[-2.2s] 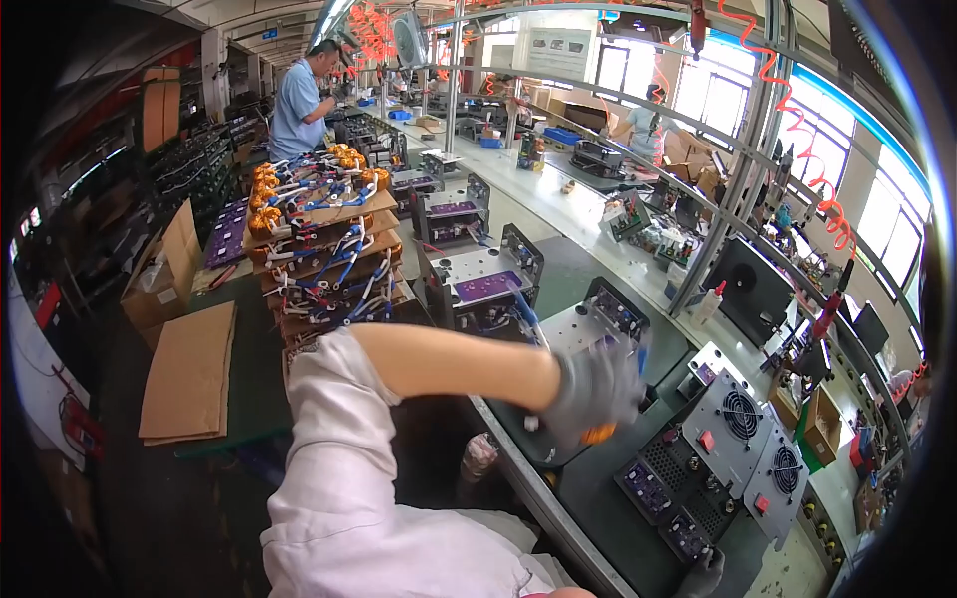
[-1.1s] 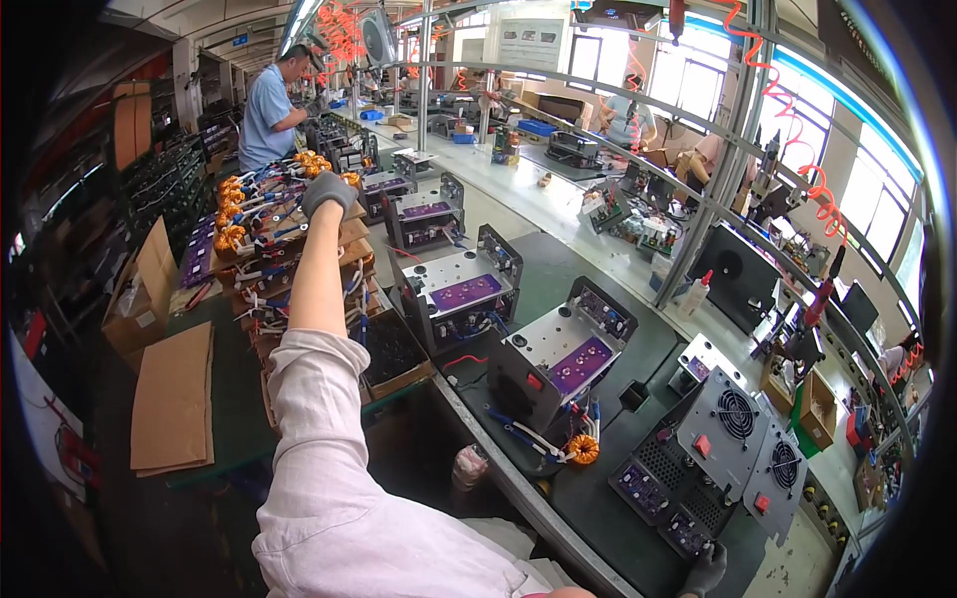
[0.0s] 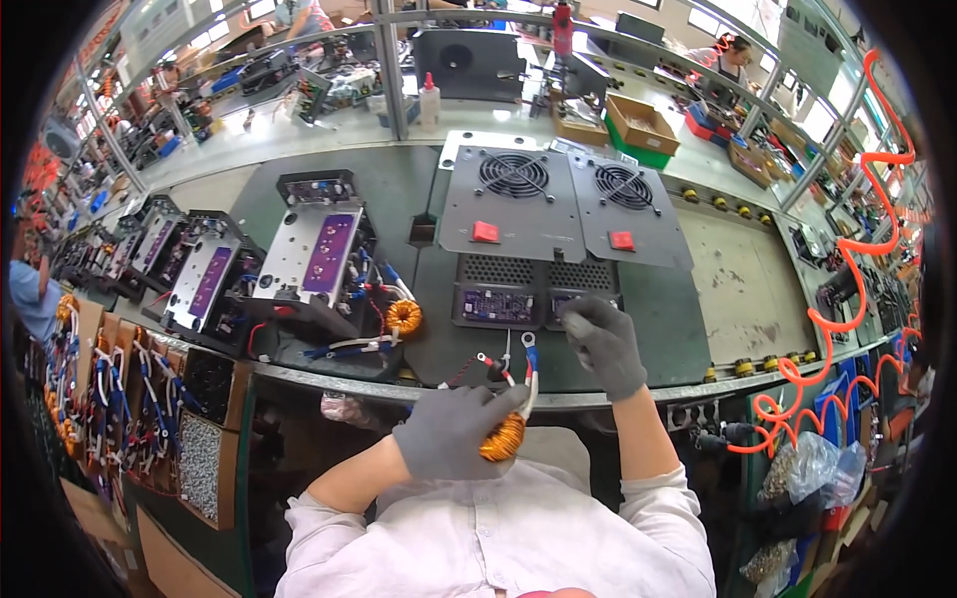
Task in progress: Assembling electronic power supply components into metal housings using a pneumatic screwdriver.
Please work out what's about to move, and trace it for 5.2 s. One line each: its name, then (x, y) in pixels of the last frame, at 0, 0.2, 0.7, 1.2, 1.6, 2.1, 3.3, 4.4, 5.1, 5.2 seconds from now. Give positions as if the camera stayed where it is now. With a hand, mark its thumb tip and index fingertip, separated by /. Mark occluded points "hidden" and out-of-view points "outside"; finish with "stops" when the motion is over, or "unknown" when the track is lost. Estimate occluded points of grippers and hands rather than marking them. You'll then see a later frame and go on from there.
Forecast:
copper toroidal coil with wire leads: (402, 315) (402, 315) (402, 315) (402, 315) (402, 315) (402, 315) (419, 438) hidden hidden hidden
copper toroidal coil with wire leads: (502, 437) (525, 430) (523, 323) (515, 291) (516, 297) (507, 304) (495, 294) stops
left hand: (504, 450)/(526, 388) (520, 435)/(546, 390) (523, 340)/(524, 288) (524, 316)/(517, 273) (531, 323)/(517, 272) (510, 330)/(500, 273) (450, 440)/(436, 399) (593, 301)/(588, 283) (604, 306)/(599, 292) (603, 306)/(600, 293)
right hand: (569, 314)/(560, 311) (548, 320)/(539, 316) (535, 254)/(544, 238) (544, 226)/(547, 216) (540, 213)/(541, 203) (534, 224)/(535, 211) (529, 339)/(522, 325) (609, 263)/(606, 247) (601, 232)/(604, 208) (600, 231)/(603, 207)

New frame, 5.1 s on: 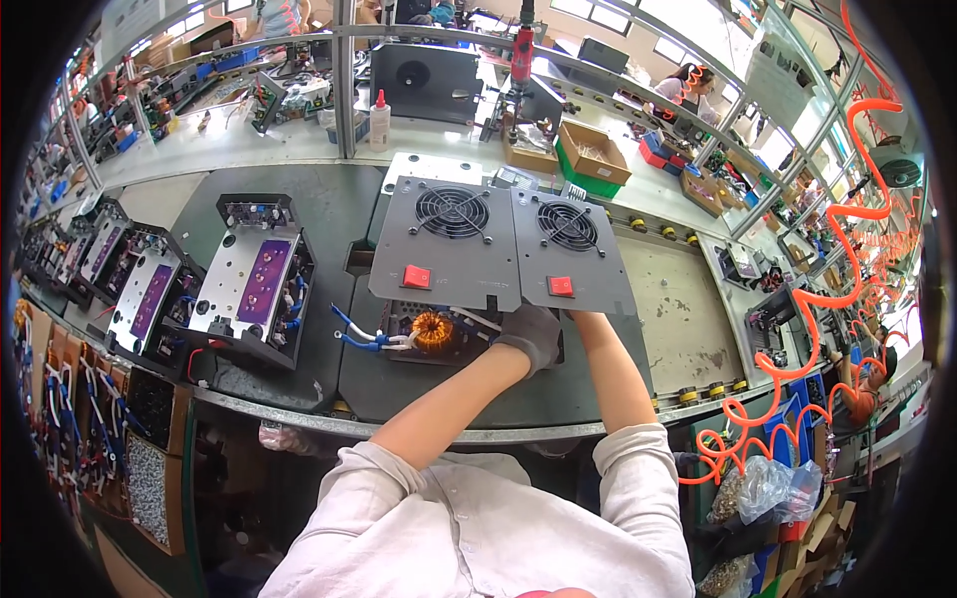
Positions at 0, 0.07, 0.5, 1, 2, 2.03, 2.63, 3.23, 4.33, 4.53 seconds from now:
copper toroidal coil with wire leads: hidden hidden hidden (542, 335) (538, 339) (543, 340) (555, 341) (522, 332) (514, 326) (521, 332)
left hand: (544, 339)/(539, 325) (543, 339)/(540, 326) (554, 322)/(549, 303) (538, 356)/(514, 306) (529, 356)/(539, 317) (538, 360)/(554, 324) (548, 358)/(552, 322) (528, 355)/(530, 324) (512, 336)/(525, 295) (521, 342)/(533, 305)
right hand: (544, 264)/(548, 240) (543, 264)/(548, 239) (544, 253)/(542, 234) (544, 352)/(561, 325) (556, 273)/(559, 256) (566, 271)/(569, 253) (540, 291)/(541, 268) (498, 261)/(505, 245) (493, 253)/(494, 242) (493, 231)/(493, 224)

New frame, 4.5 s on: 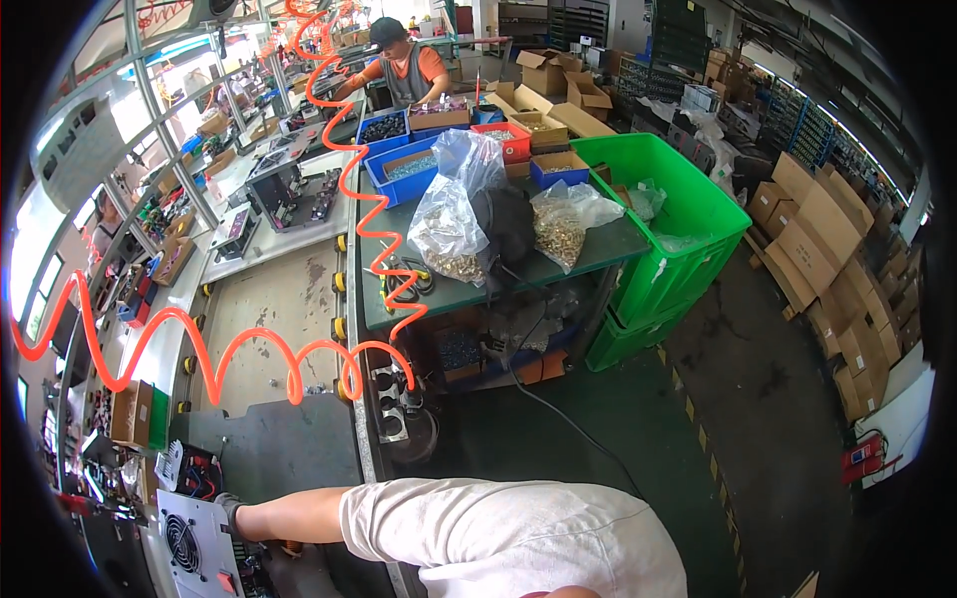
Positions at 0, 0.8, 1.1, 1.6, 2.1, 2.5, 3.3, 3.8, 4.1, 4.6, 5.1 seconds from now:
copper toroidal coil with wire leads: (292, 547) (290, 550) (293, 540) (288, 541) (291, 533) (293, 535) (321, 544) (321, 538) (319, 544) (323, 537) (316, 542)
dark metal housing with fan and red switch: (209, 555) (209, 555) (209, 555) (209, 555) (226, 567) (231, 581) stops
pneumatic screwdriver: hidden hidden hidden hidden hidden hidden (418, 352) (453, 277) (355, 402) (197, 498) (185, 485)
left hand: (302, 543)/(266, 533) (301, 548)/(268, 541) (306, 536)/(265, 530) (328, 567)/(290, 574) (323, 543)/(294, 566) (329, 549)/(300, 568) (341, 551)/(302, 550) (341, 543)/(296, 544) (340, 551)/(296, 550) (344, 550)/(300, 542) (333, 557)/(287, 546)
right hand: (223, 533)/(216, 530) (243, 536)/(230, 531) (232, 516)/(226, 514) outside unknown

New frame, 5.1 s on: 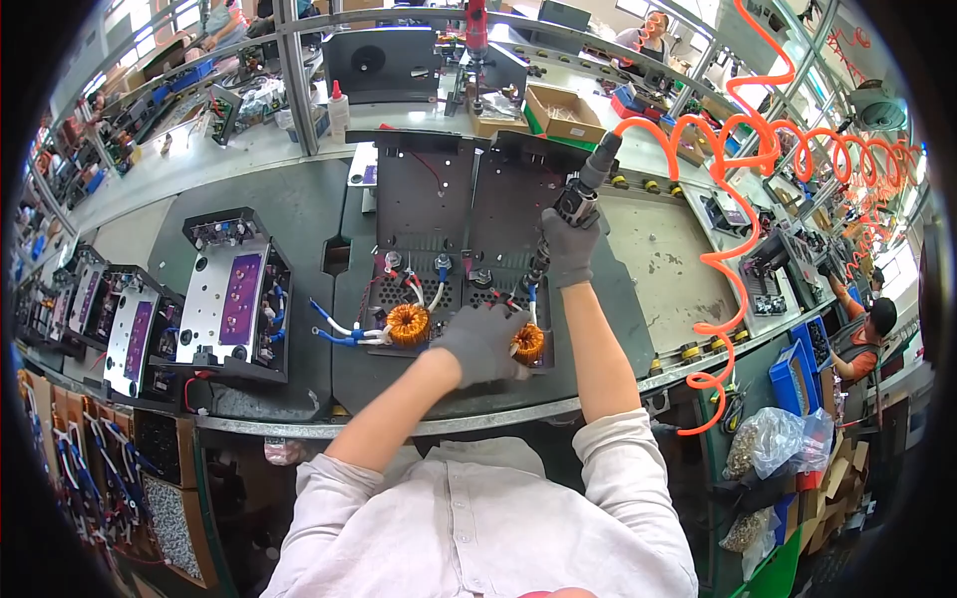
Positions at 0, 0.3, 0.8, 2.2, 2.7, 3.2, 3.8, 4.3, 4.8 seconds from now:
copper toroidal coil with wire leads: (407, 324) (407, 324) (407, 324) (437, 318) (443, 319) (441, 328) (441, 328) (478, 328) (456, 323)
dark metal housing with fan and red switch: (420, 244) (420, 244) (420, 244) (428, 235) (454, 238) stops
pneumatic screwdriver: (576, 202) (565, 206) (522, 189) (458, 176) (483, 169) (423, 168) (407, 168) (667, 418) (707, 438)
left hand: (518, 361)/(522, 310) (475, 260)/(457, 244) (490, 273)/(483, 277) (429, 337)/(427, 293) (434, 319)/(412, 293) (400, 250)/(394, 255) (405, 258)/(398, 262) (477, 361)/(462, 301) (457, 352)/(448, 299)
right hand: (545, 210)/(559, 204) (526, 212)/(542, 195) (485, 203)/(501, 185) (431, 195)/(446, 175) (446, 193)/(461, 179) (388, 190)/(397, 176) (382, 190)/(389, 182) (593, 429)/(616, 406) (703, 435)/(718, 426)

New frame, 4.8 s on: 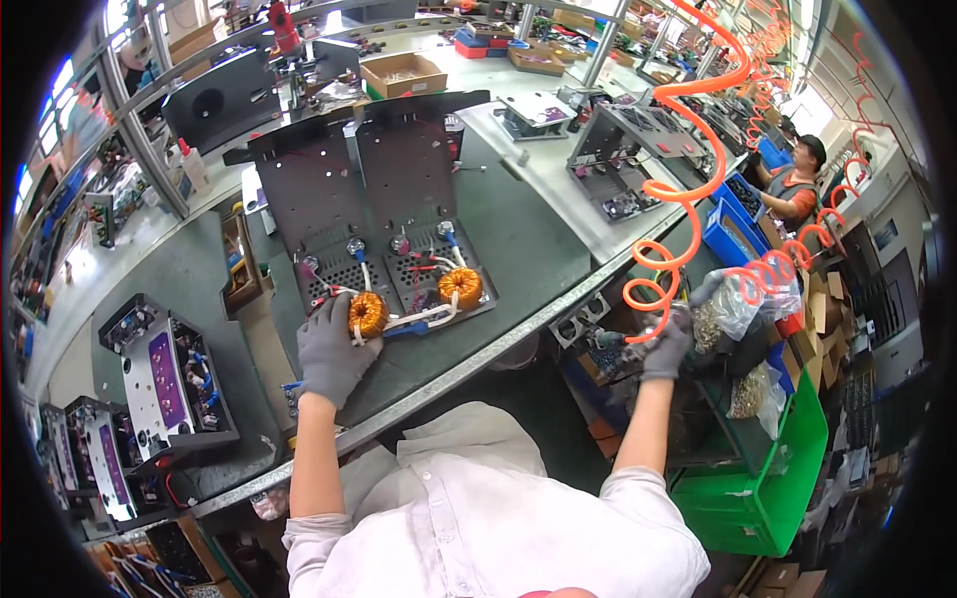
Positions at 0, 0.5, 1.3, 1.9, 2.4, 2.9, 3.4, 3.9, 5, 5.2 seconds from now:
copper toroidal coil with wire leads: (461, 287) (461, 287) (517, 311) (539, 234) stops
copper toroidal coil with wire leads: (366, 314) (369, 315) (365, 318) (397, 373) (366, 299) (378, 279) (365, 297) (373, 302) (286, 297) (284, 298)
dark metal housing with fan and red switch: (329, 232) (329, 232) (320, 243) (360, 283) (360, 311) (359, 287) (359, 287) (372, 278) (284, 276) (278, 264)
dark metal housing with fan and red switch: (419, 214) (419, 214) (481, 237) (501, 201) stops
left hand: (375, 340)/(345, 295) (378, 340)/(349, 295) (377, 350)/(343, 302) (369, 412)/(366, 360) (354, 217)/(347, 207) (307, 281)/(308, 271) (308, 298)/(304, 288) (392, 398)/(350, 360) (189, 333)/(178, 322) (303, 365)/(289, 345)
right hand: (659, 323)/(671, 309) (565, 377)/(569, 369) (515, 334)/(503, 295) (467, 303)/(469, 283) (353, 307)/(326, 269) (429, 316)/(410, 284) (358, 316)/(360, 279) (366, 319)/(357, 296) (281, 330)/(317, 301) (251, 327)/(284, 293)

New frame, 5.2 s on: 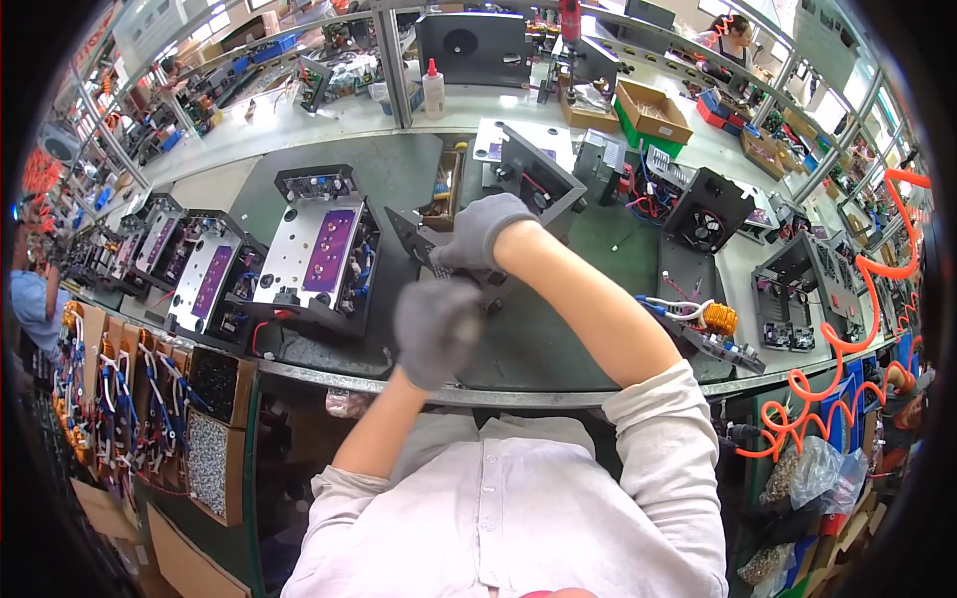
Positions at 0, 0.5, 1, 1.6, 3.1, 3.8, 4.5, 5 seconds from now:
copper toroidal coil with wire leads: (719, 318) (717, 316) (689, 320) (685, 356) (647, 326) (644, 326) (640, 326) hidden
dark metal housing with fan and red switch: (700, 272) (699, 270) (690, 281) (642, 312) (651, 312) (671, 297) (649, 289) (672, 256)
left hand: (474, 313)/(474, 290) (682, 334)/(698, 301) (649, 339)/(657, 322) (545, 345)/(582, 301) (627, 392)/(628, 334) (677, 317)/(654, 296) (565, 302)/(561, 280) (506, 258)/(501, 235)
right hand: (437, 254)/(479, 243) (699, 377)/(699, 364) (726, 314)/(721, 293) (676, 363)/(676, 311) (629, 332)/(631, 304) (656, 325)/(640, 308) (630, 354)/(647, 316) (639, 233)/(671, 251)

